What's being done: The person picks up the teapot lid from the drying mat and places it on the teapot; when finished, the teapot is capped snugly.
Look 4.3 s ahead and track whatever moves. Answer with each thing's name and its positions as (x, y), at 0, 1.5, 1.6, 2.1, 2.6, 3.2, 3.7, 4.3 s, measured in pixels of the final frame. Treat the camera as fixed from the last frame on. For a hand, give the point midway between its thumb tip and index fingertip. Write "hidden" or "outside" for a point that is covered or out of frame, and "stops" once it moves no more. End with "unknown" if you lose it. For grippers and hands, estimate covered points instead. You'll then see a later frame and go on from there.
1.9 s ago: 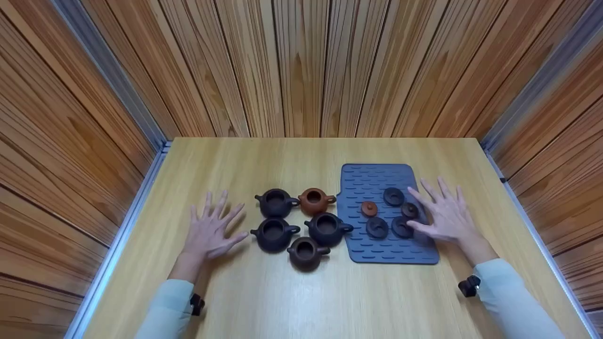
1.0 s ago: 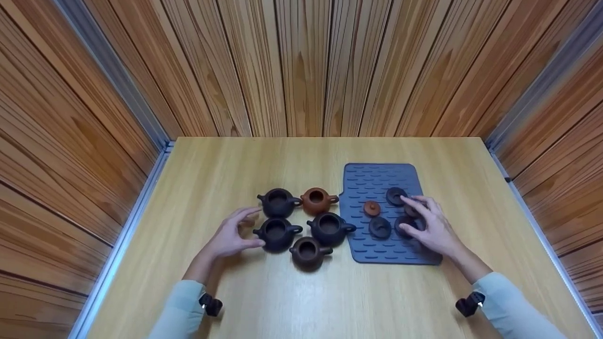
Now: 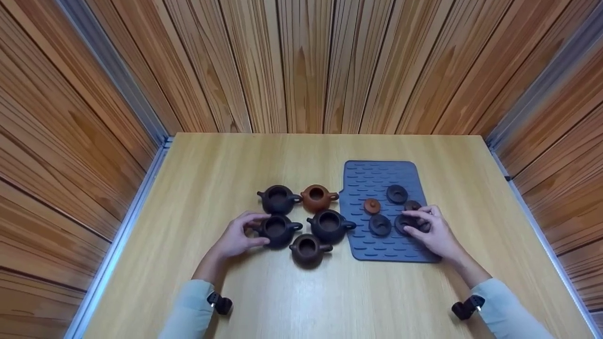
dark round teapot lid: (406, 224) (406, 223) (406, 223) (401, 216) (392, 208) (380, 197) (367, 194) (346, 196)
right hand: (408, 222) (409, 220) (409, 220) (405, 215) (395, 206) (385, 196) (371, 193) (350, 195)

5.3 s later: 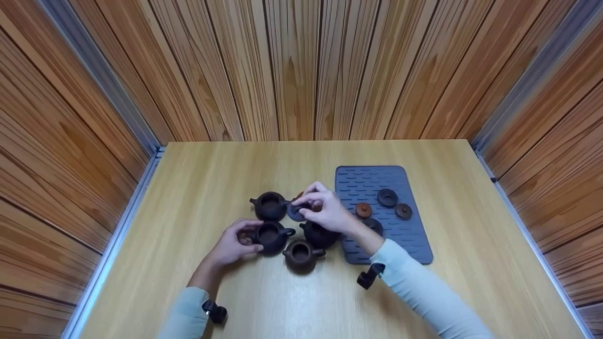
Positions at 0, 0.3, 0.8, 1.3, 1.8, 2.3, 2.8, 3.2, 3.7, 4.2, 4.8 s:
dark round teapot lid: (298, 211) (287, 214) (275, 218) (270, 226) (268, 232) stops
left hand: (266, 236) (266, 235) (266, 235) (266, 235) (266, 235) (266, 235) (266, 236) (266, 236) (265, 233) (257, 208) (268, 201)
right hand: (301, 209) (292, 212) (280, 215) (274, 223) (272, 230) (271, 230) (270, 232) (271, 234) (273, 233) (278, 236) (279, 240)

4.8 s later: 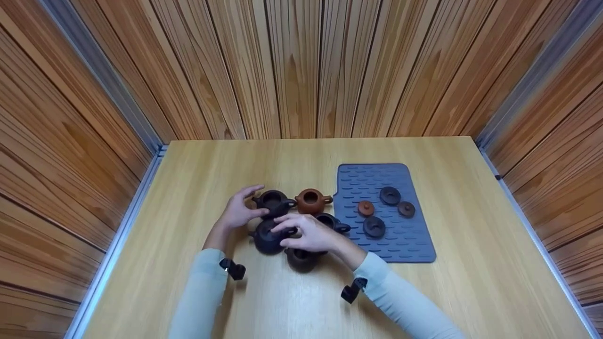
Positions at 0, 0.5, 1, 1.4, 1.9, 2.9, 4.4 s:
right hand: (281, 238) (281, 238) (296, 231) (321, 223) (345, 219) (374, 222) (378, 226)

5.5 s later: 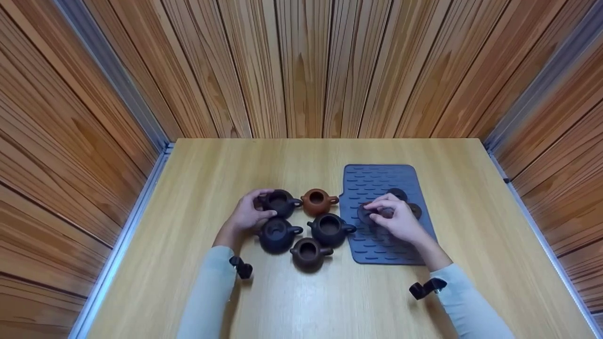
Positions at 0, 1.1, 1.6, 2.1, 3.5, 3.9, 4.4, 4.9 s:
dark round teapot lid: (367, 214) (329, 194) (308, 190) (290, 191) (277, 199) stops
right hand: (371, 213) (334, 193) (313, 189) (295, 191) (282, 197) stops

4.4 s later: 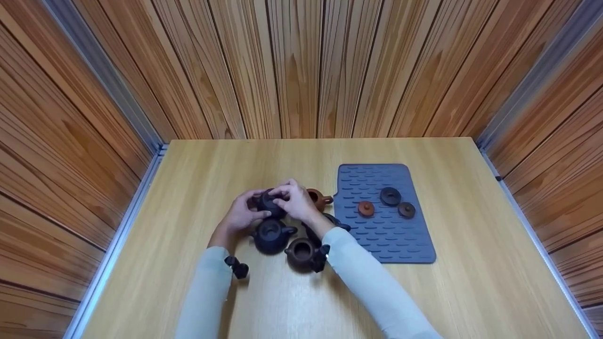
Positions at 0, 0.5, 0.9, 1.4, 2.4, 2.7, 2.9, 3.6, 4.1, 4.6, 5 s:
left hand: (272, 202) (271, 202) (272, 202) (272, 202) (274, 202) (277, 198) (281, 194) (299, 187) (309, 193) (314, 198) (312, 199)
right hand: (276, 198) (276, 200) (276, 200) (277, 200) (299, 199) (313, 196) (322, 195) (352, 196) (363, 202) (368, 205) (370, 207)

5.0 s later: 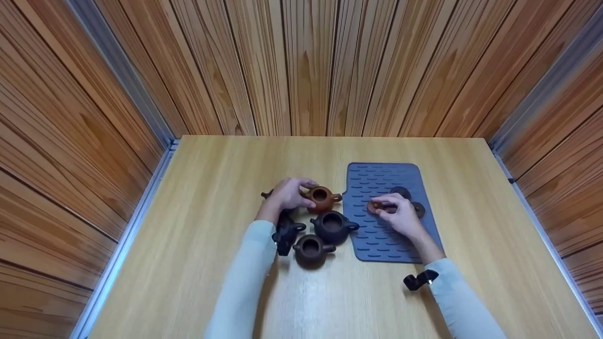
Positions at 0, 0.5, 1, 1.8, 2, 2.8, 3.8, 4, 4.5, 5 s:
small red-brown teapot lid: (374, 206) (374, 207) (374, 206) (372, 201) (370, 198) (348, 187) (324, 184) (322, 187) (321, 191) (319, 194)
right hand: (379, 205) (379, 205) (379, 206) (377, 199) (373, 197) (351, 186) (328, 184) (325, 186) (324, 190) (323, 192)

